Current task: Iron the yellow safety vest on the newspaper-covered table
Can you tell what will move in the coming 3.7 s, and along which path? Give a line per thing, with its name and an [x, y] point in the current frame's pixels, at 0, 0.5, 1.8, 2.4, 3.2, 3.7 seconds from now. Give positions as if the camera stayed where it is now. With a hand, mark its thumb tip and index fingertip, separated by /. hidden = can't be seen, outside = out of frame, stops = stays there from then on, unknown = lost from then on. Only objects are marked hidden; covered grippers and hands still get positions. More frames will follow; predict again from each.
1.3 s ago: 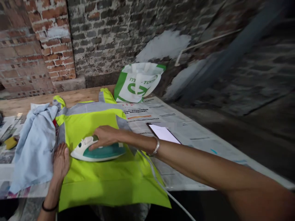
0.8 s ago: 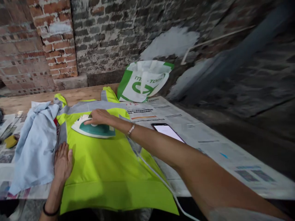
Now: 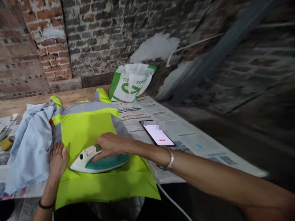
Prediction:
white and teal steam iron: [100, 160] [95, 124] [97, 132] [94, 120] [95, 129] hidden
right hand: [93, 162]/[100, 154] [86, 123]/[94, 119] [88, 131]/[96, 126] [86, 118]/[94, 116] [86, 128]/[93, 123] unknown

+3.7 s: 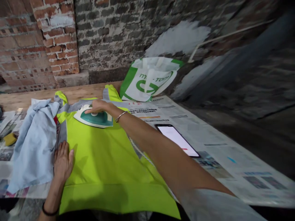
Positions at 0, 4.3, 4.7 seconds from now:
white and teal steam iron: hidden [110, 134] [117, 168]

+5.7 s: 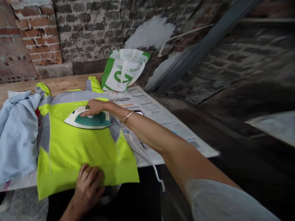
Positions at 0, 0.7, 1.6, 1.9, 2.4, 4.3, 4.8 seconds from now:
white and teal steam iron: [88, 119] [91, 140] [86, 104] [87, 111] [86, 149] [84, 110] [89, 113]
left hand: [99, 182]/[103, 173] [96, 186]/[101, 180] unknown
right hand: [80, 118]/[90, 115] [82, 138]/[91, 131] [80, 100]/[86, 92] [85, 105]/[89, 102] [87, 140]/[86, 136] [85, 103]/[86, 100] [88, 107]/[89, 103]

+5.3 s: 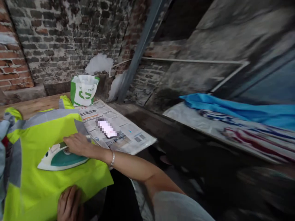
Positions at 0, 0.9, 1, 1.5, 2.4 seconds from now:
white and teal steam iron: [64, 158] [60, 128] [60, 139] [58, 155] [69, 164]
right hand: [65, 148]/[66, 144] [60, 121]/[60, 120] [61, 133]/[62, 129] [59, 145]/[59, 141] [67, 154]/[67, 152]

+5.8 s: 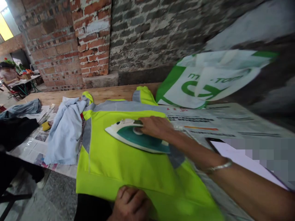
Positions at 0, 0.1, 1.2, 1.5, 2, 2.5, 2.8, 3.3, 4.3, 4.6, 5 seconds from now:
white and teal steam iron: [137, 136] [140, 153] [133, 115] [136, 146] [130, 131] [129, 118] [137, 150] [130, 126] [134, 150] [135, 119] [137, 120]
right hand: [137, 128]/[139, 126] [142, 143]/[141, 142] [134, 110]/[136, 106] [138, 136]/[137, 135] [132, 122]/[133, 120] [130, 112]/[132, 108] [139, 139]/[139, 138] [131, 118]/[133, 116] [140, 140]/[138, 137] [136, 113]/[139, 109] [138, 114]/[141, 109]

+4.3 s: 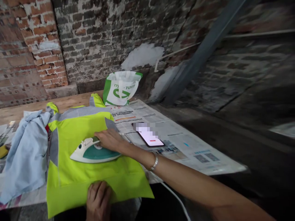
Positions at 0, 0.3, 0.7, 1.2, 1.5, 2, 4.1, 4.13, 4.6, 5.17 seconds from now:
white and teal steam iron: [95, 152] [93, 125] [94, 125] [98, 154] [92, 131] [102, 150] [84, 129] [85, 133] [92, 132] [88, 137]
left hand: [106, 198]/[110, 189] [106, 198]/[111, 189] [106, 197]/[111, 188] [111, 201]/[113, 191] [114, 203]/[115, 194] [114, 203]/[115, 193] unknown
right hand: [97, 141]/[96, 139] [92, 119]/[94, 116] [94, 120]/[95, 116] [98, 144]/[97, 141] [90, 124]/[93, 123] [98, 141]/[99, 142] [85, 123]/[86, 122] [85, 127]/[87, 125] [93, 124]/[94, 123] [89, 130]/[90, 127]

